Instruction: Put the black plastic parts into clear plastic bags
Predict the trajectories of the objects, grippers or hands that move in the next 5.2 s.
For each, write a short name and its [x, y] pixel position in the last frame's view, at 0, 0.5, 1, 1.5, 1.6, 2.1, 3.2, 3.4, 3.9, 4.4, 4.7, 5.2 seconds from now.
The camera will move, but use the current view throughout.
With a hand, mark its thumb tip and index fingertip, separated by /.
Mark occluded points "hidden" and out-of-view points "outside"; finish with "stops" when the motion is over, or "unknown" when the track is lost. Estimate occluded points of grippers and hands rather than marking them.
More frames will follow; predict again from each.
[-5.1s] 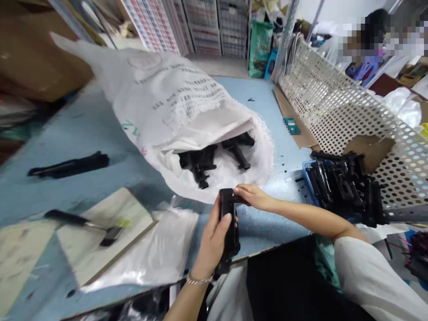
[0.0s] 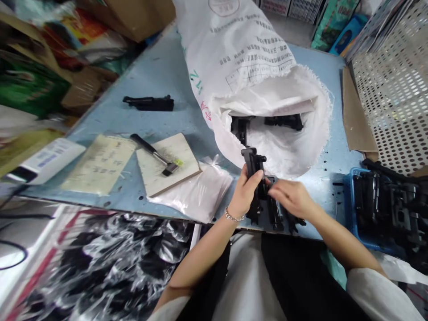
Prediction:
black plastic part: [276, 210] [276, 210] [276, 210] [276, 210] [276, 210] [276, 210] [283, 196] [287, 194] [289, 191] stops
black plastic part: [296, 219] [296, 219] [296, 219] [296, 219] [296, 219] [296, 219] [295, 208] [298, 204] [306, 205] stops
black plastic part: [255, 181] [246, 188] [226, 192] [259, 196] stops
black plastic part: hidden hidden [241, 129] [257, 136] [266, 152] [256, 197] [241, 197] [241, 196] [235, 223] [216, 175] [196, 173] [196, 176]
clear plastic bag: hidden hidden hidden hidden hidden hidden hidden hidden hidden [203, 194] [195, 203] [193, 206]
left hand: [261, 170]/[260, 166] [247, 173]/[250, 172] [228, 181]/[227, 174] [233, 191]/[231, 180] [242, 190]/[240, 175] [257, 183]/[259, 182] [243, 185]/[238, 187] [243, 182]/[243, 183] [220, 197]/[230, 199] [198, 184]/[200, 187] [190, 187]/[190, 187] [190, 195]/[196, 185]
right hand: [271, 185]/[273, 188] [256, 187]/[261, 195] [256, 155]/[256, 162] [254, 137]/[254, 137] [260, 155]/[262, 146] [259, 171]/[259, 173] [287, 204]/[282, 191] [292, 202]/[288, 189] [251, 227]/[249, 209] [226, 182]/[225, 187] [206, 178]/[207, 182] [212, 181]/[211, 185]

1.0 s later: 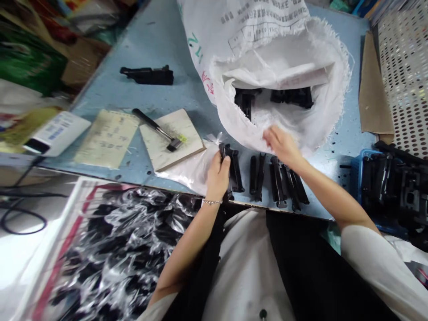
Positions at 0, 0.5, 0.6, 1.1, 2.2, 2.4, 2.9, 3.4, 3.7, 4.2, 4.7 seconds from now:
black plastic part: [278, 182] [278, 182] [278, 182] [278, 182] [287, 176] [291, 174] [294, 171] stops
black plastic part: [296, 186] [296, 186] [296, 186] [296, 186] [299, 188] [303, 184] [311, 185] stops
black plastic part: [230, 169] [263, 173] stops
black plastic part: [246, 102] [262, 113] [272, 128] [260, 171] [245, 175] [245, 173] [240, 197] [220, 147] [200, 147] [199, 149] [222, 157]
clear plastic bag: hidden hidden hidden hidden hidden hidden hidden [207, 171] [200, 178] [198, 180] [210, 170]
left hand: [232, 158]/[231, 152] [237, 168]/[235, 157] [246, 166]/[244, 152] [262, 157]/[264, 158] [247, 164]/[242, 166] [247, 160]/[247, 162] [225, 173]/[234, 177] [203, 161]/[204, 164] [195, 163]/[195, 163] [194, 169]/[200, 160] [214, 172]/[209, 166]
right hand: [261, 131]/[260, 140] [260, 113]/[260, 115] [266, 132]/[268, 123] [264, 146]/[264, 150] [291, 184]/[286, 172] [296, 182]/[293, 169] [254, 202]/[253, 186] [230, 157]/[229, 163] [210, 153]/[212, 158] [216, 155]/[215, 161] [237, 165]/[235, 170]

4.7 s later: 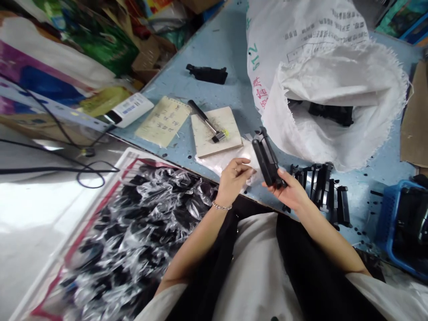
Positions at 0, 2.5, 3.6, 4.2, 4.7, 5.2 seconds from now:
black plastic part: [297, 177] [292, 183] [273, 164] [271, 180] stops
black plastic part: [267, 159] [205, 202] hidden hidden hidden hidden
clear plastic bag: [249, 168] [205, 202] hidden hidden hidden hidden
left hand: [253, 171]/[248, 164] [214, 186]/[212, 192] [243, 171]/[239, 173] [239, 168]/[244, 158] [239, 169]/[245, 157] [242, 181]/[248, 152]
right hand: [276, 169]/[271, 172] [283, 196]/[292, 176] [277, 172]/[273, 174] [279, 186]/[269, 190] [283, 181]/[267, 188] [286, 187]/[273, 191]

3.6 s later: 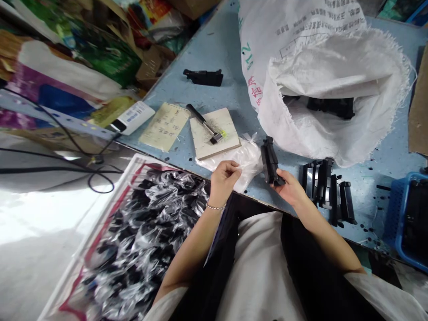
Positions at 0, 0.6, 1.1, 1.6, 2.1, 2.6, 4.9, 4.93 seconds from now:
black plastic part: [271, 162] [271, 179] [273, 176] [272, 178] [305, 186] [293, 201] [157, 169] [159, 169]
clear plastic bag: [245, 162] [244, 163] [245, 165] [247, 161] [275, 170] [292, 171] [157, 169] [158, 169]
left hand: [241, 171]/[237, 173] [237, 167]/[242, 158] [237, 169]/[244, 156] [241, 181]/[245, 151] [266, 187]/[275, 159] [273, 176]/[279, 158] [171, 166]/[166, 166] [171, 166]/[166, 166]
right hand: [275, 170]/[272, 172] [278, 184]/[268, 189] [282, 179]/[265, 187] [284, 185]/[271, 189] [315, 194]/[290, 189] [313, 205]/[286, 212] [259, 194]/[255, 190] [259, 194]/[255, 190]

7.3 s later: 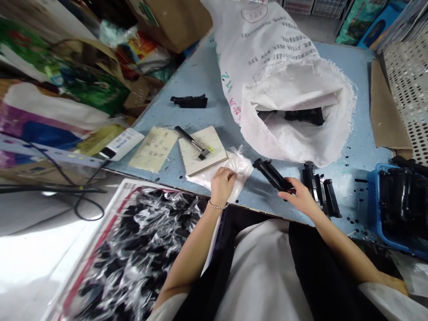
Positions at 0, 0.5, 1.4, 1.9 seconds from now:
black plastic part: [273, 177] [237, 168] [266, 193] [249, 177]
clear plastic bag: [237, 171] [229, 183] [241, 170] [247, 174]
left hand: [234, 173]/[235, 176] [228, 172]/[228, 174] [237, 182]/[244, 166] [250, 203]/[261, 183]
right hand: [278, 193]/[280, 182] [241, 179]/[240, 182] [280, 206]/[271, 211] [255, 186]/[254, 189]

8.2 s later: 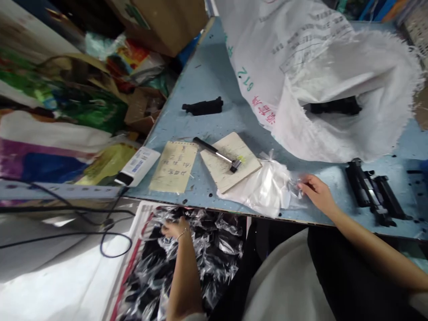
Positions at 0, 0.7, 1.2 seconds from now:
clear plastic bag: [293, 189] [303, 184] [315, 193]
left hand: [189, 210]/[180, 204] [303, 188]/[296, 187] [301, 192]/[309, 189]
right hand: [300, 184]/[299, 181] [309, 181]/[308, 180] [359, 186]/[359, 183]

